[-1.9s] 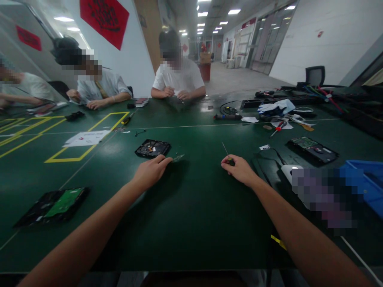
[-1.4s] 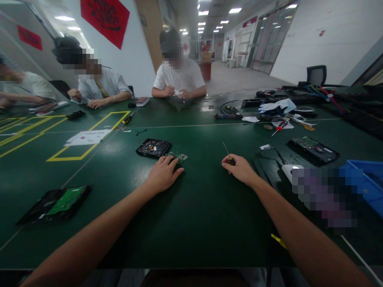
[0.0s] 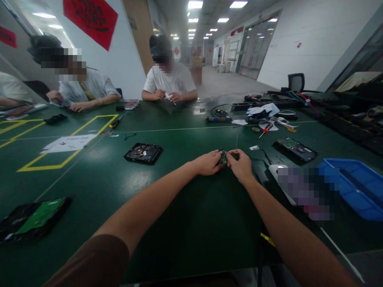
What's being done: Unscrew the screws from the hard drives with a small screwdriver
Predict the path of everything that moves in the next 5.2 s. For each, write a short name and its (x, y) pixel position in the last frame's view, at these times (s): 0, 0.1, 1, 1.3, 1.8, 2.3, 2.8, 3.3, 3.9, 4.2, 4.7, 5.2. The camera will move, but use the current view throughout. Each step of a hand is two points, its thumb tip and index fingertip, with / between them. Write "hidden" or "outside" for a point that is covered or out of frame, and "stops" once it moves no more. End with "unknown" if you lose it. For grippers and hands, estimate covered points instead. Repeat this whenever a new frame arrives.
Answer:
small black and yellow screwdriver: (235, 153) (242, 150) (249, 147) (242, 150) (226, 161) (209, 170) (211, 167) (219, 163) (219, 166) (219, 165) (218, 164) (216, 166)
small green circuit board: (223, 159) (224, 159) (206, 174) (207, 174) (206, 175) (205, 175) (207, 172) (213, 167) (207, 165) (206, 164) (206, 166) (206, 167)
black hard drive: (143, 153) (143, 153) (143, 153) (143, 153) (143, 153) (146, 153) (183, 165) (197, 176) (202, 164) stops
left hand: (224, 166)/(223, 155) (223, 167)/(223, 158) (204, 179)/(208, 171) (202, 177)/(206, 171) (174, 157)/(175, 150) (144, 153)/(136, 147) (180, 165)/(177, 153) (194, 192)/(197, 167) (201, 176)/(200, 161) (184, 163)/(193, 158) (187, 166)/(196, 162) (196, 175)/(202, 166)
right hand: (226, 154)/(227, 154) (230, 152)/(231, 152) (239, 154)/(236, 149) (234, 156)/(233, 152) (223, 161)/(218, 160) (205, 179)/(204, 165) (206, 176)/(207, 165) (213, 164)/(216, 163) (213, 170)/(211, 160) (214, 169)/(211, 158) (213, 170)/(210, 162) (211, 171)/(208, 163)

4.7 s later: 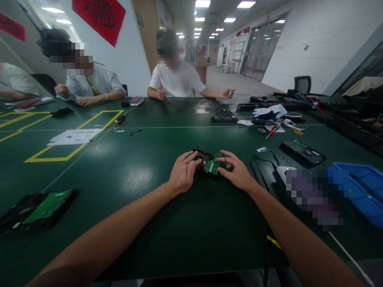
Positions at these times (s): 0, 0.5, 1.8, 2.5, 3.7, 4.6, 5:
small black and yellow screwdriver: (225, 163) (223, 165) (223, 164) (229, 150) (238, 154) (233, 157) (232, 158)
left hand: (194, 163)/(202, 160) (202, 174)/(209, 165) (209, 181)/(213, 172) (219, 182)/(217, 171) (216, 181)/(218, 171) stops
right hand: (219, 169)/(216, 161) (218, 170)/(215, 162) (218, 166)/(217, 158) (230, 152)/(227, 147) (238, 155)/(233, 151) (235, 159)/(228, 157) (232, 159)/(227, 158)

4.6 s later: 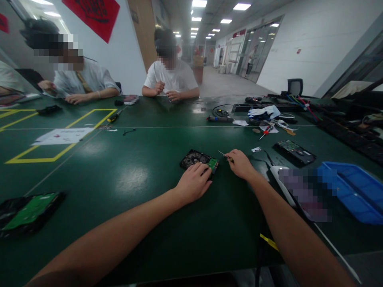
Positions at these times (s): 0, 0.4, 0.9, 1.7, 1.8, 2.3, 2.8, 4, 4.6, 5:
small black and yellow screwdriver: (228, 157) (228, 157) (227, 157) (235, 154) (234, 155) (233, 156) (233, 156) (233, 156) (234, 155) (228, 154)
left hand: (211, 181)/(213, 171) (211, 181)/(213, 171) (211, 181)/(213, 171) (211, 181)/(212, 171) (211, 181)/(212, 171) (211, 181)/(213, 171) (210, 180)/(207, 175) (207, 178)/(203, 173) (206, 178)/(205, 169) (208, 178)/(201, 167)
right hand: (230, 159)/(224, 156) (228, 159)/(222, 158) (227, 159)/(224, 159) (235, 157)/(232, 156) (234, 157)/(232, 157) (232, 158)/(232, 158) (233, 158)/(232, 158) (234, 158)/(234, 159) (234, 157)/(234, 158) (223, 156)/(222, 157)

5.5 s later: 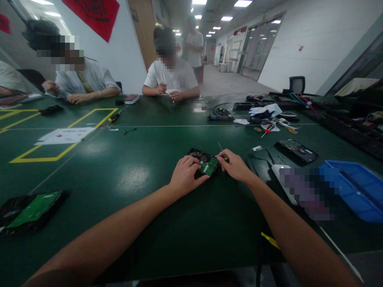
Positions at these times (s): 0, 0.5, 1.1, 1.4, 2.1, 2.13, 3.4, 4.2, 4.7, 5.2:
small green circuit board: (208, 166) (209, 166) (208, 167) (208, 167) (207, 167) (207, 167) (198, 171) (199, 172) (193, 168) (201, 173)
black hard drive: (200, 163) (201, 163) (201, 163) (202, 163) (202, 163) (202, 163) (201, 165) (201, 167) (202, 165) (210, 173)
left hand: (207, 176)/(201, 169) (207, 176)/(201, 167) (207, 178)/(204, 164) (209, 179)/(201, 157) (212, 179)/(199, 152) (211, 179)/(198, 152) (183, 149)/(183, 146) (205, 186)/(197, 169) (199, 180)/(193, 163) (199, 189)/(201, 168)

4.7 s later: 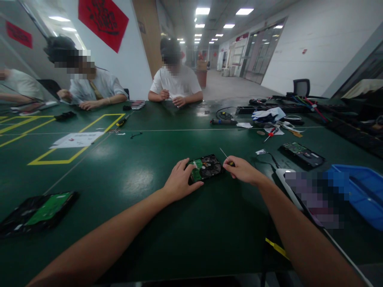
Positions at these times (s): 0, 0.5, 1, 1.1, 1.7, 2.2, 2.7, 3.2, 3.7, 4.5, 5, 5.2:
small black and yellow screwdriver: (229, 160) (226, 160) (217, 168) (216, 167) (220, 162) (228, 152) (231, 151) (227, 154) (227, 155) (222, 153) stops
small green circuit board: (196, 171) (204, 176) (205, 179) (204, 180) (204, 179) (206, 178) (206, 175) stops
black hard drive: (205, 168) (213, 177) (214, 182) (214, 182) (215, 182) (216, 181) (216, 177) stops
left hand: (202, 183)/(196, 166) (202, 192)/(204, 171) (203, 196)/(211, 174) (203, 196)/(211, 176) (204, 196)/(211, 176) (204, 195)/(211, 174) (205, 190)/(209, 170) (204, 189)/(208, 170) (204, 189)/(208, 170) (205, 189)/(208, 170) stops
right hand: (224, 165)/(224, 167) (222, 164)/(221, 165) (216, 171)/(216, 173) (216, 171)/(215, 173) (219, 166)/(217, 165) (228, 156)/(229, 147) (228, 151)/(236, 137) (224, 155)/(228, 140) (224, 155)/(228, 140) (224, 154)/(223, 137) (224, 152)/(224, 135) (221, 153)/(221, 137)

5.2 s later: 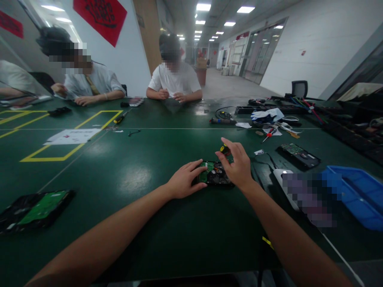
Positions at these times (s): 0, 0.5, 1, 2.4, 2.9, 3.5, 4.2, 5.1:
small black and yellow screwdriver: (222, 152) (224, 149) (222, 144) (218, 137) (216, 138) (220, 136) (220, 135) (222, 138)
small green circuit board: (205, 172) (205, 171) (205, 168) (205, 163) (205, 164) (205, 163) (206, 161) (206, 158)
black hard drive: (215, 174) (215, 173) (215, 169) (214, 165) (214, 165) (214, 164) (215, 162) (215, 158)
left hand: (205, 186)/(207, 168) (206, 188)/(207, 169) (206, 182)/(206, 166) (207, 178)/(206, 162) (206, 178)/(206, 162) (207, 178)/(206, 162) (207, 174)/(206, 158) (193, 154)/(204, 154)
right hand: (221, 153)/(221, 138) (226, 149)/(222, 135) (220, 140)/(212, 135) (224, 133)/(221, 133) (223, 135)/(219, 136) (225, 135)/(222, 133) (224, 132)/(223, 131) (222, 133)/(228, 136)

